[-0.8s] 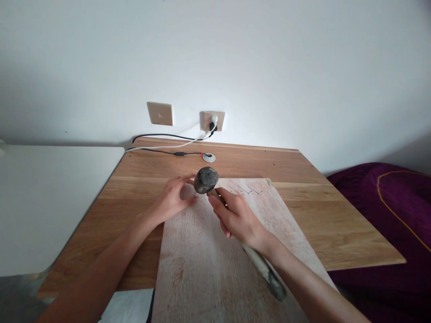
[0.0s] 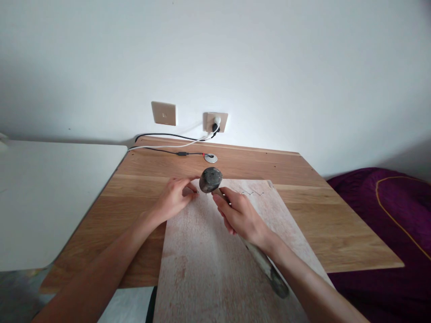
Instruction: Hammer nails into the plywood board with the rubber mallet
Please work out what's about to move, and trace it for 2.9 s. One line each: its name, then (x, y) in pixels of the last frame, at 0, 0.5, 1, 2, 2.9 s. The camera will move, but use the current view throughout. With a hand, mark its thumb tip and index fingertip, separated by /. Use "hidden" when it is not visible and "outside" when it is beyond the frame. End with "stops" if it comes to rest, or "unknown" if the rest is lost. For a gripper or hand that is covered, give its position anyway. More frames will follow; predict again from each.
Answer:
rubber mallet: (226, 205) (222, 208) (222, 207) (220, 207) (266, 245)
left hand: (194, 192)/(201, 179) (200, 200)/(202, 180) (199, 199)/(200, 184) (200, 201)/(202, 175) (198, 188)/(197, 177)
right hand: (213, 196)/(217, 207) (207, 200)/(212, 211) (208, 199)/(213, 209) (207, 199)/(211, 208) (257, 238)/(253, 234)

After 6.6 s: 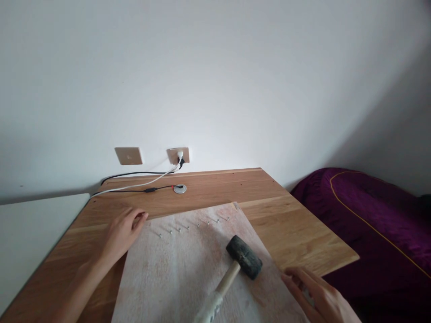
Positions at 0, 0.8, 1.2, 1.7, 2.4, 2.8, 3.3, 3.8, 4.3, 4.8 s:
plywood board: (201, 274) (199, 284) stops
small metal nail: (159, 236) (159, 234) (157, 232) (175, 243) (175, 243) (175, 243) (175, 243) (175, 243) hidden hidden
left hand: (147, 214)/(146, 216) (158, 234)/(162, 239) (160, 230)/(157, 238) (172, 238)/(176, 238) (164, 231)/(176, 232) (173, 230)/(170, 236) (177, 233)/(179, 228) (181, 230)/(179, 233) (186, 231)/(189, 230) (190, 229)/(189, 231)

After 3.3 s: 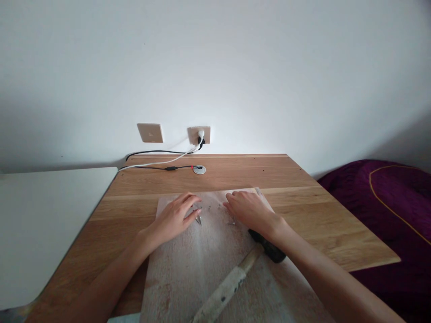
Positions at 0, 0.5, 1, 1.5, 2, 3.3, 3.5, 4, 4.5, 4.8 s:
rubber mallet: (251, 259) (251, 259) (251, 259) (251, 259) (251, 259) (256, 258) (270, 259) (274, 263) (272, 263) (270, 262)
small metal nail: hidden hidden hidden hidden hidden hidden hidden hidden (241, 202) (251, 198)
left hand: (199, 210)/(201, 206) (202, 207)/(200, 210) (207, 209)/(210, 208) (211, 207)/(209, 209) (210, 218)/(207, 213) (198, 208)/(203, 209) (212, 211)/(217, 213) (233, 213)/(234, 221) (234, 204)/(245, 203) (242, 201)/(255, 203)
right hand: (227, 203)/(231, 205) (230, 208)/(226, 212) (218, 204)/(223, 208) (224, 205)/(222, 210) (239, 211)/(234, 213) (244, 268)/(242, 283) (271, 272)/(270, 284) (292, 270)/(282, 281) (289, 266)/(283, 290) (291, 268)/(276, 274)

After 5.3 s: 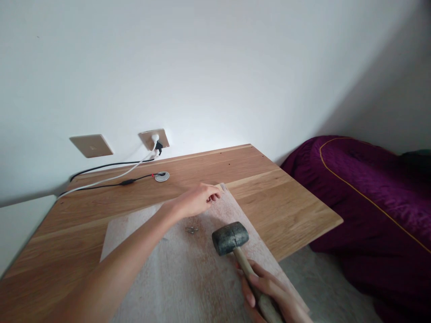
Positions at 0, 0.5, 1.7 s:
small metal nail: (217, 196) (216, 197) (209, 203)
left hand: (208, 201)/(220, 203) (207, 202)/(218, 205) (202, 207)/(211, 207)

